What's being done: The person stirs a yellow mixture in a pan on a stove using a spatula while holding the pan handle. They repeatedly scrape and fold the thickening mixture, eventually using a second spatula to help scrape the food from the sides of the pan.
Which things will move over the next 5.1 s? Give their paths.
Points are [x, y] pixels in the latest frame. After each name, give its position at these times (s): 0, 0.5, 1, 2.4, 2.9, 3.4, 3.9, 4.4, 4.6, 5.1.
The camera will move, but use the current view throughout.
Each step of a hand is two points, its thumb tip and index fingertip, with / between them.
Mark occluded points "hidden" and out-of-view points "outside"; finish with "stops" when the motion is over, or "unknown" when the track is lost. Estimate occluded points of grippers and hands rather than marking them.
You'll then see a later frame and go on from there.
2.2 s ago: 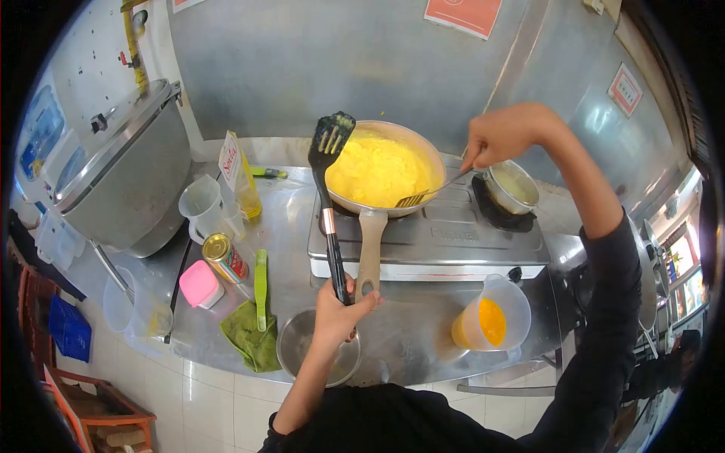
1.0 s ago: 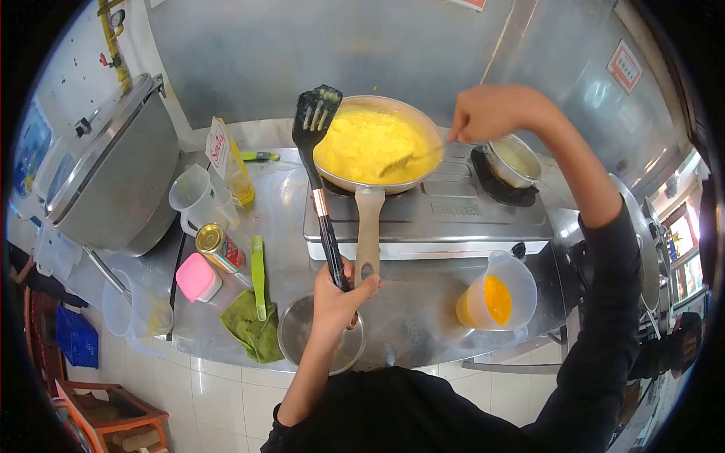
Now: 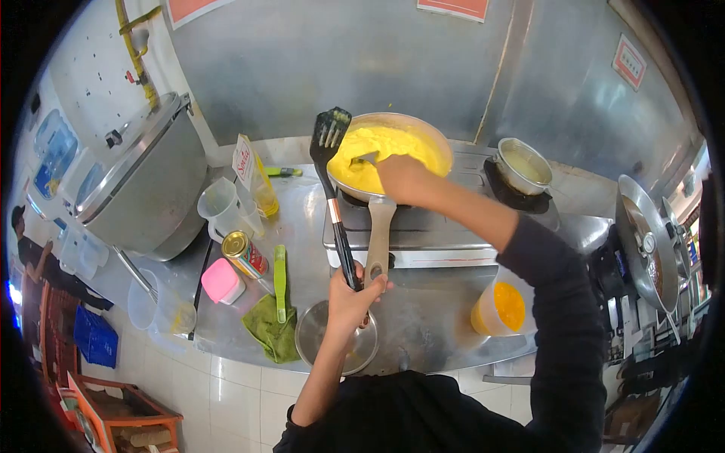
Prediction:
black slotted spatula with copper band: [333, 204] [331, 207] [336, 202] [331, 205] [320, 190] [338, 206] [348, 199] [345, 202] [342, 201] [347, 198]
metal slotted spatula: [369, 157] [423, 144] [366, 170] [384, 145] [422, 160] [438, 166] [433, 176] [397, 139] [420, 133] [398, 150]
left hand: [382, 276]/[361, 278] [383, 274]/[361, 277] [382, 275]/[359, 276] [381, 273]/[361, 277] [328, 243]/[326, 258] [335, 249]/[329, 263] [374, 253]/[367, 266] [387, 261]/[368, 263] [388, 263]/[367, 262] [389, 268]/[366, 260]
right hand: [393, 182]/[392, 181] [461, 133]/[458, 137] [398, 167]/[401, 168] [403, 147]/[406, 146] [461, 151]/[456, 146] [482, 161]/[477, 157] [479, 167]/[471, 162] [425, 133]/[430, 134] [469, 130]/[465, 127] [428, 151]/[428, 152]

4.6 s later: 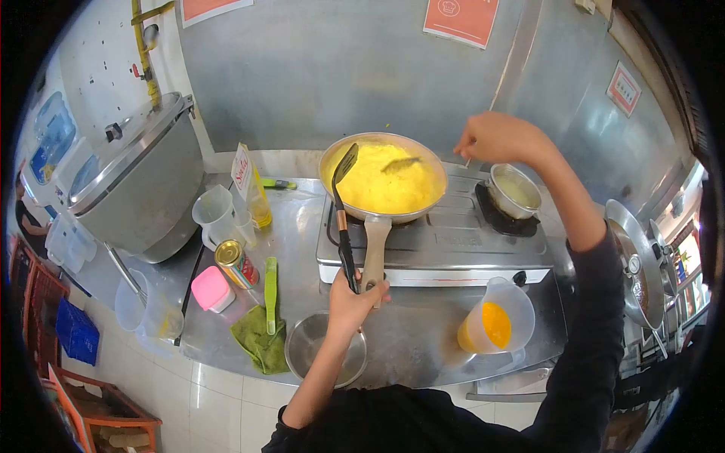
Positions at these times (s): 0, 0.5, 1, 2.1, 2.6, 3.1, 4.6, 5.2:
metal slotted spatula: [421, 157] [397, 171] [429, 202] [418, 175] [398, 155] [399, 161] [415, 179] [421, 185]
right hand: [468, 157]/[464, 154] [426, 174]/[425, 175] [471, 193]/[466, 190] [426, 159]/[426, 152] [421, 133]/[419, 130] [421, 171]/[418, 169] [411, 161]/[411, 158] [463, 157]/[455, 155]

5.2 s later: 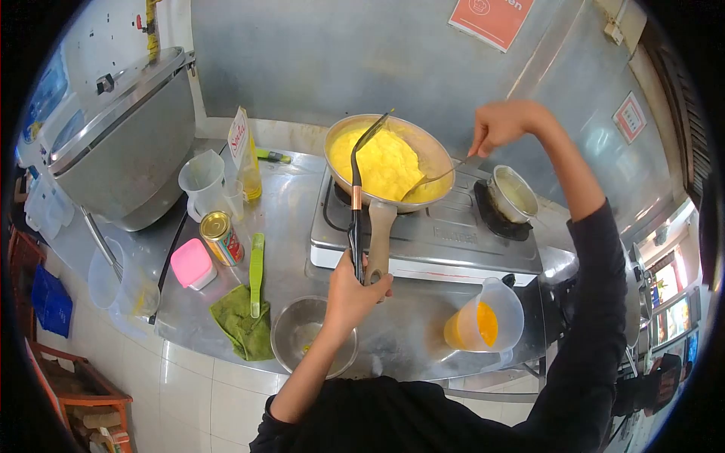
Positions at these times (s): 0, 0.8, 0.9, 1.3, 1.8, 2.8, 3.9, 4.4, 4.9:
metal slotted spatula: [438, 177] [418, 140] [438, 137] [439, 195] [385, 150] [388, 168] [382, 146] [399, 162] [429, 133]
frying pan with beige handle: [389, 165] [406, 166] [407, 166] [410, 166] [414, 165] [423, 166] [412, 165] [403, 164] [402, 165]
right hand: [487, 155]/[477, 152] [451, 140]/[443, 140] [477, 130]/[469, 134] [487, 184]/[477, 180] [420, 163]/[411, 161] [418, 182]/[413, 181] [409, 165]/[405, 165] [449, 163]/[434, 161] [470, 137]/[461, 138]

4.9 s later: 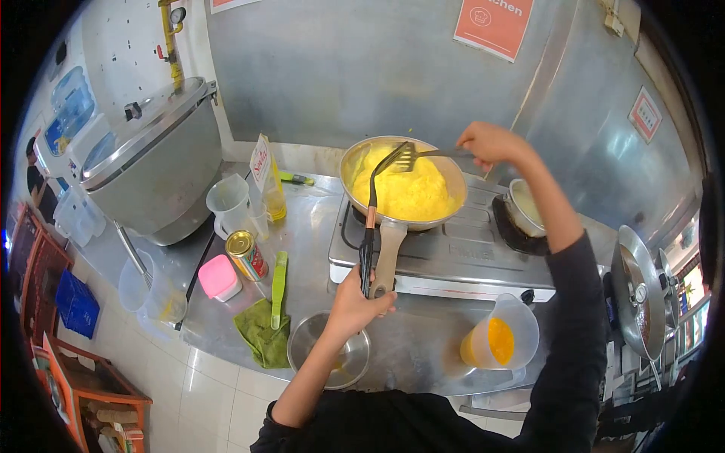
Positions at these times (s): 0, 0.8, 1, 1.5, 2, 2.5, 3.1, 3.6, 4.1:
black slotted spatula with copper band: [370, 217] [374, 214] [371, 215] [369, 215] [378, 214] [369, 214] [371, 216] [311, 202] [330, 210]
metal slotted spatula: [433, 153] [435, 166] [421, 195] [478, 167] [446, 153] [434, 171] [468, 201] [465, 202] [459, 229]
left hand: [394, 295]/[377, 280] [393, 295]/[374, 280] [394, 295]/[375, 280] [391, 292]/[371, 280] [391, 293]/[372, 280] [391, 293]/[372, 280] [392, 292]/[375, 281] [322, 265]/[328, 273] [334, 270]/[342, 275]
right hand: [473, 154]/[465, 155] [468, 172]/[457, 165] [474, 199]/[454, 193] [506, 152]/[506, 160] [474, 154]/[468, 145] [484, 186]/[467, 176] [504, 259]/[498, 236] [496, 270]/[493, 247] [490, 286]/[487, 263]

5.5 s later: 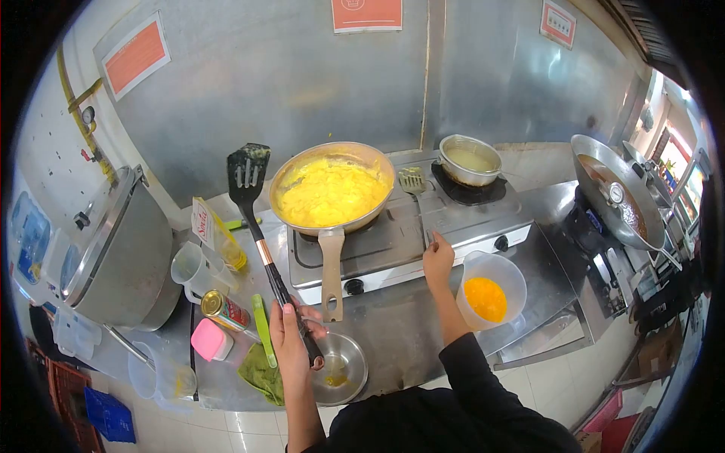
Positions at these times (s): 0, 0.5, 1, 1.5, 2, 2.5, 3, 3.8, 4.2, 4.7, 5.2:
black slotted spatula with copper band: [263, 249] [351, 214] [393, 186] [348, 165] [371, 184] [358, 173] [331, 152] [340, 153] [339, 172] [332, 160] [308, 165]
frying pan with beige handle: [332, 191] [332, 191] [325, 192] [320, 194] [318, 194] [317, 195] [317, 197] [316, 193] [321, 192] [316, 190] [315, 187]
left hand: [286, 305]/[299, 304] [380, 289]/[379, 270] [331, 278]/[337, 271] [325, 278]/[338, 271] [325, 277]/[335, 273] unknown
right hand: [433, 244]/[435, 233] [386, 315]/[376, 291] [451, 194]/[435, 177] [362, 171]/[358, 164] [393, 191]/[389, 186] [373, 158]/[368, 154] [356, 139]/[351, 141] [359, 145]/[364, 139] [397, 167]/[372, 156] [353, 160]/[355, 159] [337, 138]/[323, 138]

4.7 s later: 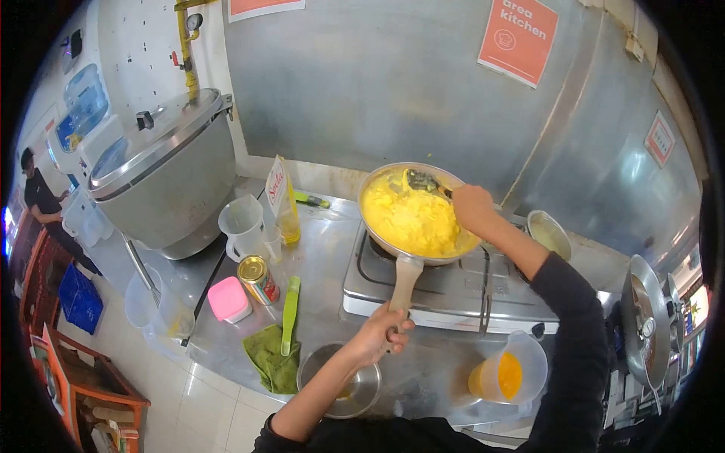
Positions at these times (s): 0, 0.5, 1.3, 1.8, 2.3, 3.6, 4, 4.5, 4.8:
black slotted spatula with copper band: [442, 190] [411, 180] [503, 232] [431, 223] [467, 258] [452, 224] [456, 189] [409, 235] [434, 193]
right hand: [462, 201]/[462, 200] [450, 169]/[437, 162] [548, 242]/[531, 225] [458, 246]/[448, 222] [496, 281]/[491, 259] [469, 223]/[469, 223] [495, 195]/[487, 189] [431, 270]/[428, 244] [451, 206]/[449, 200]

